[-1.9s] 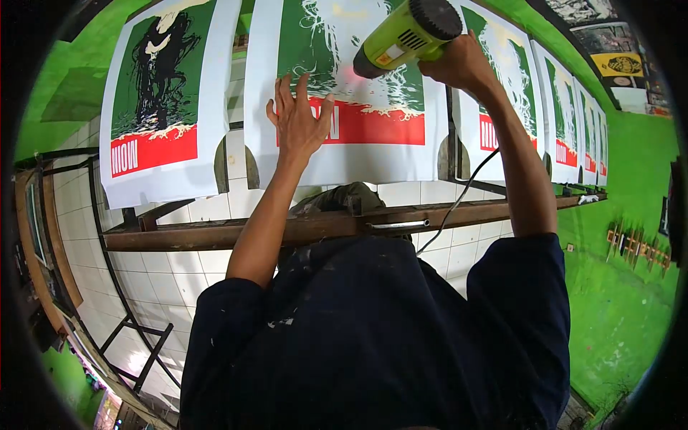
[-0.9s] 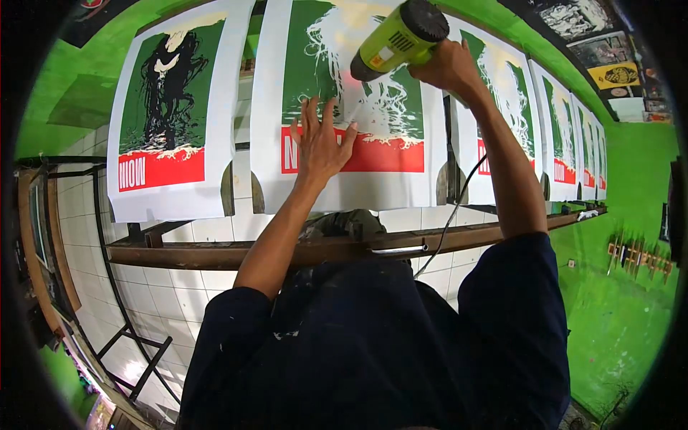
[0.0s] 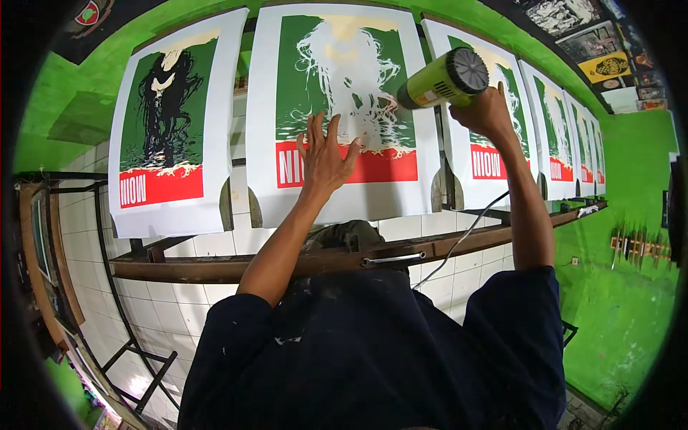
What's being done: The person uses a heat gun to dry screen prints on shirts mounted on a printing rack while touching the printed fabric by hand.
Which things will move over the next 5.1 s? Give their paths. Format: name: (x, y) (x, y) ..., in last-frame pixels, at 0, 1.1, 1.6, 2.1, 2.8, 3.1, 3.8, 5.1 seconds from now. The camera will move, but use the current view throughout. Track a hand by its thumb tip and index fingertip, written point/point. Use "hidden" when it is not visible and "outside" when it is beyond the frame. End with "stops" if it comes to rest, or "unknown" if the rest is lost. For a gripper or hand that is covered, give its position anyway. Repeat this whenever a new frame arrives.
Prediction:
lime green and black heat gun: (446, 83) (440, 59) (425, 39) (422, 43) (439, 61) (443, 65) (450, 79) (447, 85)
right hand: (458, 109)/(459, 92) (456, 81)/(453, 67) (446, 61)/(443, 50) (444, 65)/(439, 52) (453, 84)/(447, 66) (455, 88)/(450, 67) (466, 101)/(457, 81) (464, 102)/(455, 85)

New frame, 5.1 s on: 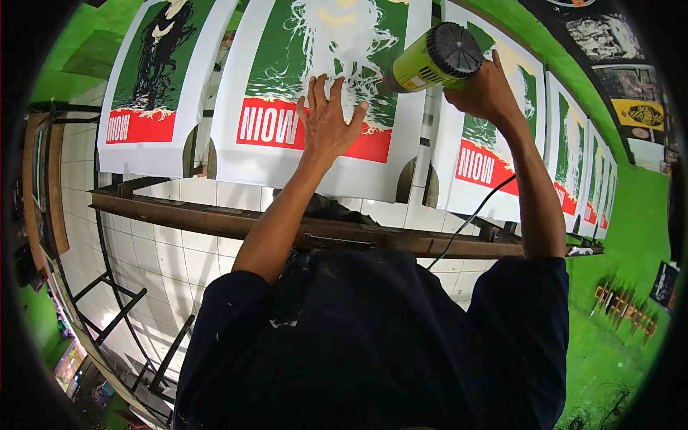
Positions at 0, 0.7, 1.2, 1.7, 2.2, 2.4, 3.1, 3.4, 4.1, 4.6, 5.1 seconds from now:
lime green and black heat gun: (435, 61) (440, 89) (443, 87) (431, 86) (411, 82) (405, 73) (407, 48) (409, 43) (383, 31) (371, 14) (362, 32)
right hand: (452, 85)/(446, 64) (452, 111)/(447, 84) (455, 114)/(451, 89) (444, 111)/(438, 84) (426, 103)/(419, 76) (421, 96)/(413, 70) (423, 77)/(415, 54) (425, 73)/(419, 49) (411, 56)/(403, 38) (390, 39)/(391, 20) (389, 53)/(384, 34)

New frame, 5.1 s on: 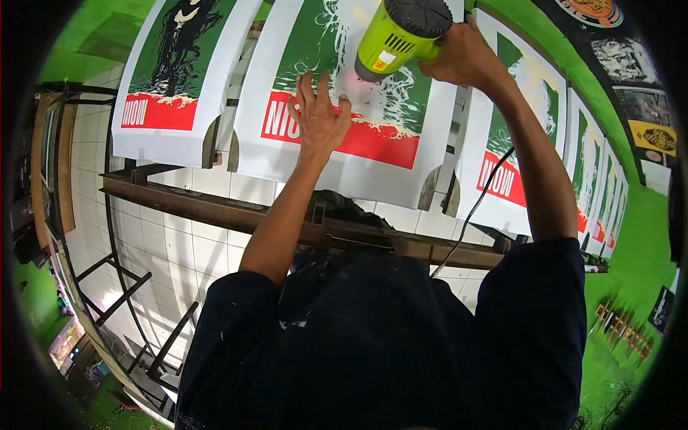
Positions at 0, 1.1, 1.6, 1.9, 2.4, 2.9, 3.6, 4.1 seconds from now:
lime green and black heat gun: (402, 37) (458, 11) outside (455, 1) (449, 8) (461, 10) (474, 16) outside
left hand: (345, 99)/(326, 73) (369, 102)/(351, 75) (377, 98)/(364, 70) (388, 88)/(371, 62) (397, 67)/(378, 40) (395, 66)/(375, 41) (397, 65)/(377, 40) (401, 54)/(382, 31)
right hand: (428, 61)/(423, 41) (484, 45)/(482, 23) (478, 5)/outside (483, 31)/(482, 17) (477, 34)/(472, 18) (481, 36)/(481, 28) (489, 44)/(489, 32) (484, 25)/(485, 13)

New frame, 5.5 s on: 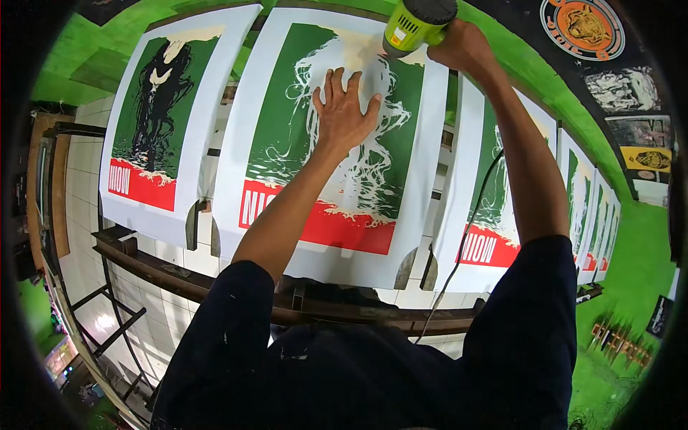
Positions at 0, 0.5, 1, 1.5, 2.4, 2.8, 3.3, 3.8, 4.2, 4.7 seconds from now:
lime green and black heat gun: (417, 24) (418, 37) (426, 28) (450, 38) (449, 43) (447, 47) (453, 66) (458, 68) (450, 69) (445, 69)
right hand: (437, 49)/(445, 34) (439, 62)/(439, 43) (446, 54)/(448, 36) (467, 65)/(468, 45) (467, 72)/(466, 50) (463, 74)/(464, 54) (468, 91)/(468, 75) (474, 100)/(474, 77) (467, 100)/(466, 79) (461, 101)/(459, 79)

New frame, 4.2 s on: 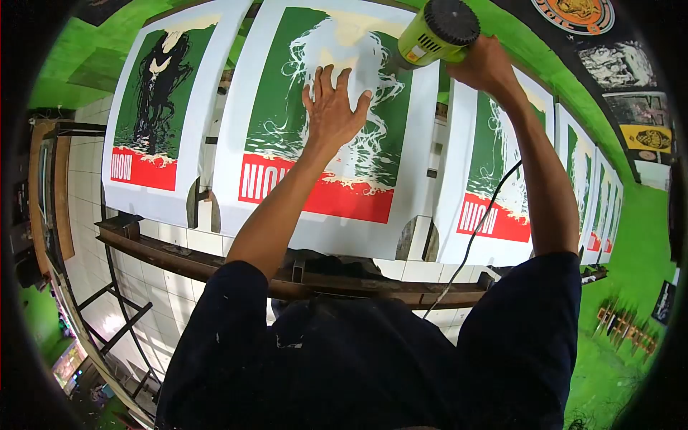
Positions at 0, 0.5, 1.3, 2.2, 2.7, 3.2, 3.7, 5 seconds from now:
lime green and black heat gun: (437, 38) (432, 37) (440, 61) (440, 86) (437, 93) (441, 93) (446, 114) (400, 103)
left hand: (367, 95)/(348, 70) (371, 98)/(351, 73) (365, 108)/(348, 82) (366, 121)/(347, 94) (366, 130)/(344, 103) (357, 137)/(336, 111) (358, 146)/(339, 120) unknown
right hand: (455, 64)/(454, 46) (449, 65)/(447, 46) (459, 95)/(464, 82) (460, 119)/(463, 106) (452, 124)/(453, 101) (454, 124)/(458, 105) (455, 150)/(456, 125) (420, 133)/(417, 106)

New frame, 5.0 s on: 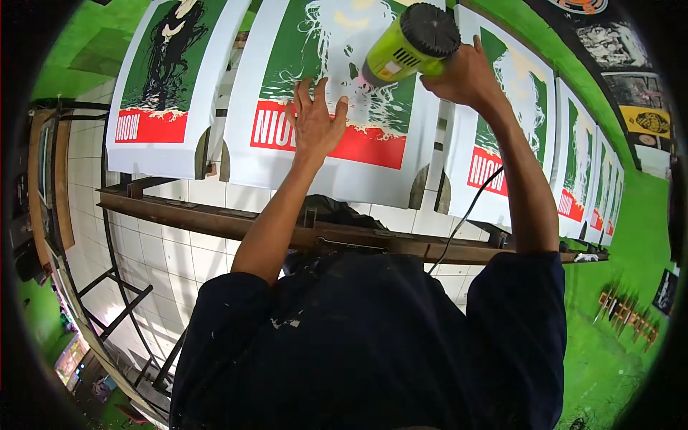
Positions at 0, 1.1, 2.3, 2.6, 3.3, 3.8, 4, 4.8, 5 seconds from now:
lime green and black heat gun: (413, 48) (431, 54) (450, 88) (450, 94) (453, 94) (418, 70) (402, 64) (375, 16) (391, 35)
right hand: (432, 74)/(429, 52) (447, 82)/(443, 58) (461, 117)/(457, 91) (463, 118)/(462, 94) (461, 129)/(460, 95) (427, 100)/(427, 77) (419, 90)/(418, 68) (384, 45)/(393, 28) (406, 61)/(413, 39)

